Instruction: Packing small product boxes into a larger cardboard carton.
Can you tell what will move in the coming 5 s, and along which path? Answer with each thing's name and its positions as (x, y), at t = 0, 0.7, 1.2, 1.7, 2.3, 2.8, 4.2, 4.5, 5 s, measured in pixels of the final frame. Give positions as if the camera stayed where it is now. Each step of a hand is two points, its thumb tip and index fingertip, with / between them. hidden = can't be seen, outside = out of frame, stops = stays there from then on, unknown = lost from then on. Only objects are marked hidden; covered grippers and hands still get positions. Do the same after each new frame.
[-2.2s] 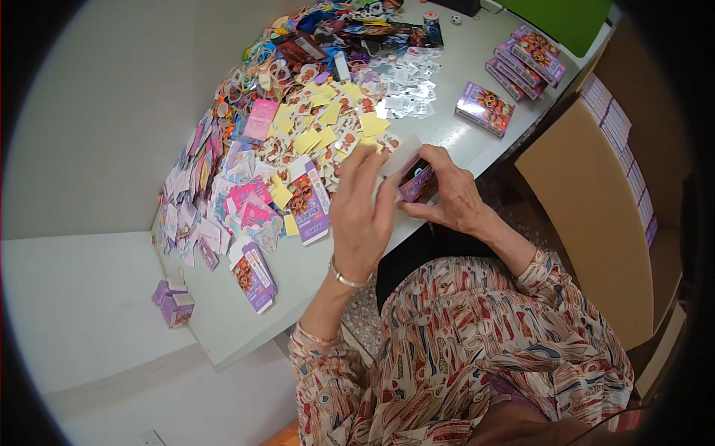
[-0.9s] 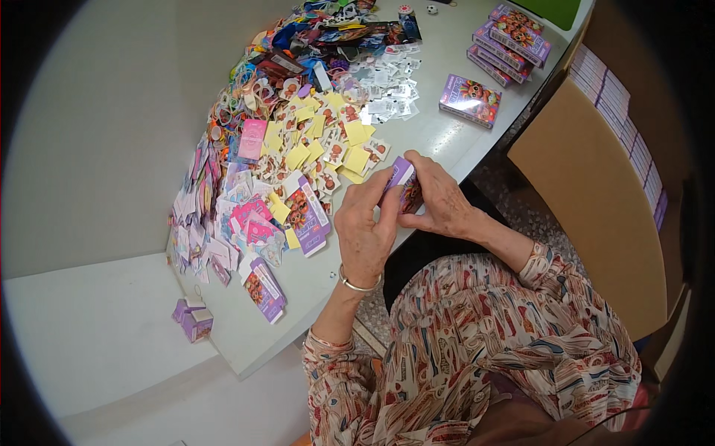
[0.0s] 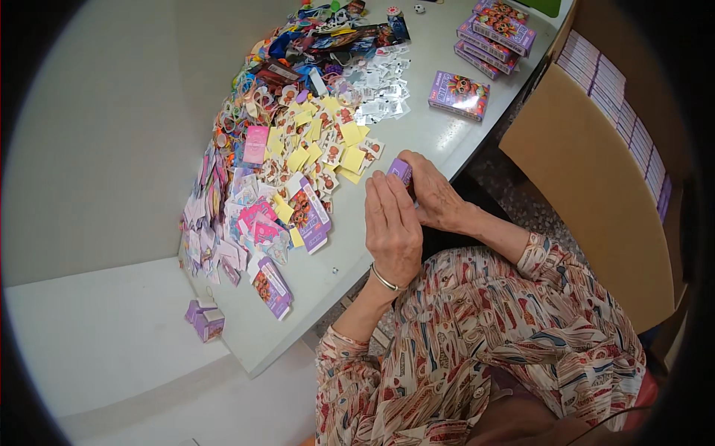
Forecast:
purple cartoon product box: (400, 175) (453, 84) (464, 91) stops
purple cartoon product box: (308, 215) (308, 215) (310, 210) (320, 206) (342, 192) (355, 199) (395, 217) stops
left hand: (399, 201)/(391, 174) (389, 195)/(372, 170) (327, 226)/(300, 220) (354, 222)/(298, 205) (329, 204)/(327, 203) (340, 212)/(333, 197) (384, 232)/(361, 182) (391, 241)/(374, 195) (383, 222)/(366, 189)
right hand: (398, 205)/(401, 155) (454, 109)/(455, 64) (407, 170)/(398, 118) (337, 212)/(336, 210) (350, 229)/(356, 160) (368, 224)/(350, 167) (396, 239)/(389, 208) (393, 235)/(384, 214) (396, 230)/(388, 207)

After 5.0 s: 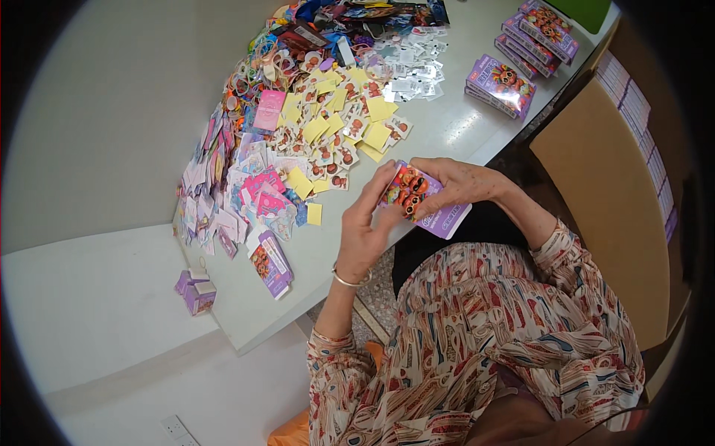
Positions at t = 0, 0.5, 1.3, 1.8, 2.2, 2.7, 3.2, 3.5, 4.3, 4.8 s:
purple cartoon product box: (421, 198) (423, 202) (415, 185) (442, 148) (431, 153) (448, 144) (479, 141) (473, 136) (433, 94) (428, 89)
yellow-backed cartoon sticker: hidden hidden hidden (338, 180) (325, 172) (379, 152) hidden hidden hidden hidden
small silvery packet: hidden hidden hidden hidden hidden hidden hidden (388, 71) (361, 78) (372, 63)
left hand: (404, 205)/(390, 168) (385, 185)/(389, 171) (380, 186)/(378, 170) (349, 185)/(336, 179) (336, 179)/(327, 171) (399, 128)/(396, 123) (426, 95)/(411, 81) (393, 79)/(386, 74) (344, 76)/(348, 71) (364, 65)/(366, 61)
right hand: (417, 216)/(408, 190) (420, 220)/(412, 193) (450, 176)/(422, 130) (437, 176)/(442, 114) (441, 185)/(438, 122) (449, 177)/(460, 122) (470, 172)/(495, 126) (464, 167)/(491, 121) (425, 128)/(445, 88) (419, 95)/(405, 81)

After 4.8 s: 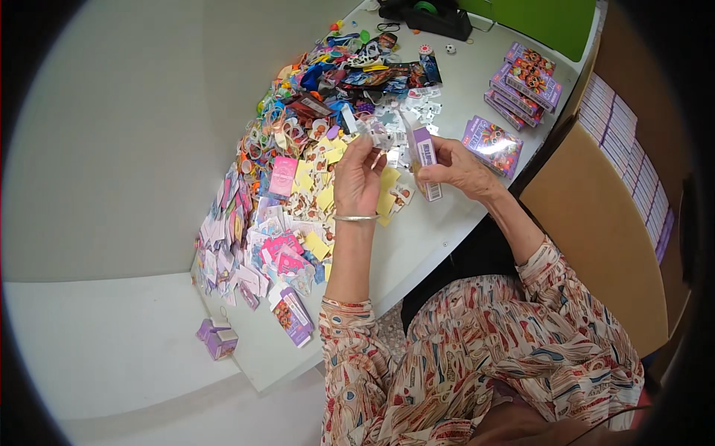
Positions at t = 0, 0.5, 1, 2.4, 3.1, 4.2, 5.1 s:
purple cartoon product box: (425, 162) (428, 148) (423, 168) (466, 163) (435, 163) (422, 165) (414, 198)
left hand: (368, 139)/(369, 134) (369, 144)/(374, 139) (390, 170)/(383, 152) (415, 166)/(411, 164) (385, 154)/(388, 148) (393, 161)/(390, 150) (290, 258)/(273, 249)
right hand: (417, 173)/(405, 153) (421, 156)/(415, 149) (423, 197)/(435, 147) (456, 189)/(475, 139) (436, 173)/(418, 154) (420, 190)/(422, 141) (410, 222)/(418, 167)

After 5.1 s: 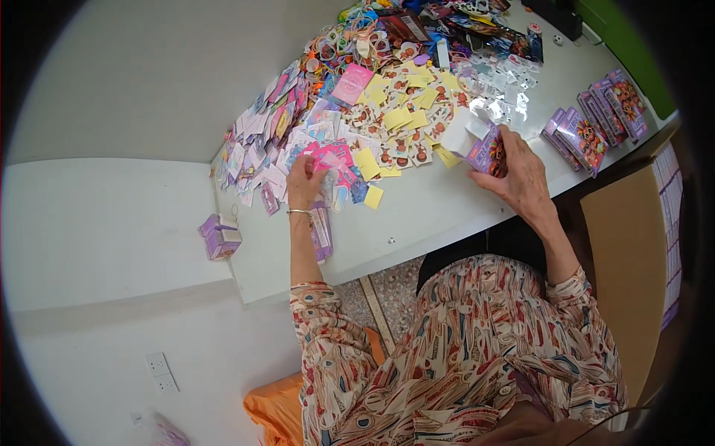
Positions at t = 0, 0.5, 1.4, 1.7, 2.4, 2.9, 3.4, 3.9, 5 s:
purple cartoon product box: (487, 153) (469, 170) (466, 176) (463, 174) (463, 184) (479, 175) (508, 156) stops
left hand: (326, 171)/(312, 157) (317, 150)/(313, 142) (352, 163)/(338, 156) (339, 139)/(331, 134) (451, 165)/(451, 160) (460, 157)/(457, 153) (470, 93)/(452, 79) (458, 79)/(452, 68) (479, 78)/(471, 65)
right hand: (475, 174)/(501, 125) (460, 195)/(480, 142) (457, 205)/(480, 145) (456, 203)/(477, 146) (461, 210)/(478, 162) (471, 200)/(493, 154) (497, 177)/(526, 144) stops

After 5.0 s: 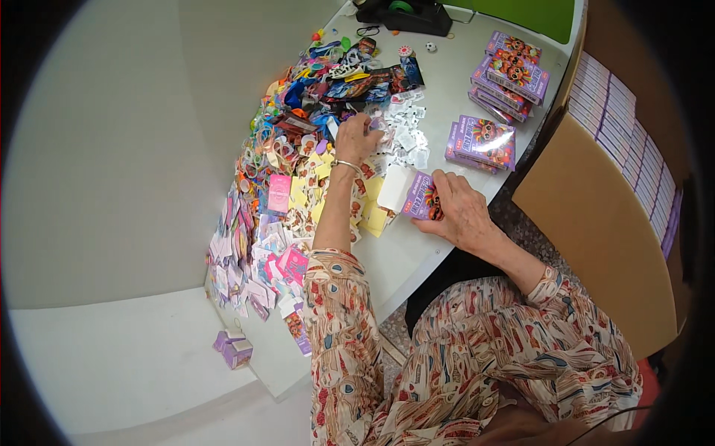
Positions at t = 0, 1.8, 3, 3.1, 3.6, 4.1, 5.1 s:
purple cartoon product box: (423, 197) (416, 184) (417, 202) (419, 205) (423, 204) (424, 202) (430, 203)
left hand: (379, 133)/(367, 124) (350, 144)/(349, 137) (405, 207)/(400, 193) (408, 213)/(404, 197) (411, 224)/(405, 205) (408, 207)/(405, 191) (422, 225)/(419, 200)
right hand: (420, 221)/(436, 181) (418, 209)/(433, 171) (421, 222)/(419, 159) (423, 227)/(417, 168) (421, 233)/(419, 172) (421, 229)/(423, 177) (429, 232)/(430, 169)

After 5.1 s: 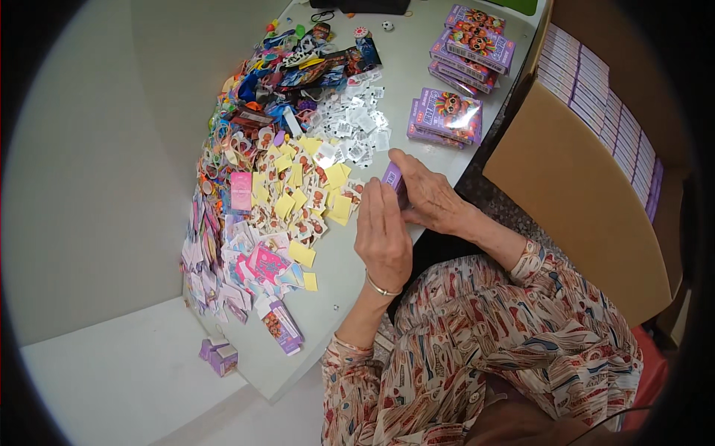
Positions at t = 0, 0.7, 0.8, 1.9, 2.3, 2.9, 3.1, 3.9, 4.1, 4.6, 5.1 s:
purple cartoon product box: (449, 114) (449, 114) (449, 114) (425, 119) (406, 142) (405, 162) (404, 166) (419, 194) (421, 208) (420, 206) (421, 198)
purple cartoon product box: (394, 184) (444, 106) (437, 102) (391, 118) stops
left hand: (390, 209)/(384, 182) (400, 101)/(401, 95) (397, 99)/(399, 94) (421, 160)/(393, 110) (374, 150)/(373, 133) (377, 159)/(378, 151) (381, 167)/(380, 158) (387, 184)/(387, 174) (396, 188)/(395, 184) (392, 201)/(392, 195) (388, 189)/(386, 186)
right hand: (398, 214)/(393, 149) (494, 123)/(503, 98) (498, 127)/(505, 102) (407, 151)/(432, 86) (397, 174)/(413, 103) (407, 189)/(408, 119) (405, 194)/(407, 122) (405, 177)/(401, 152) (405, 179)/(406, 171) (413, 175)/(415, 173) (416, 174)/(417, 152)

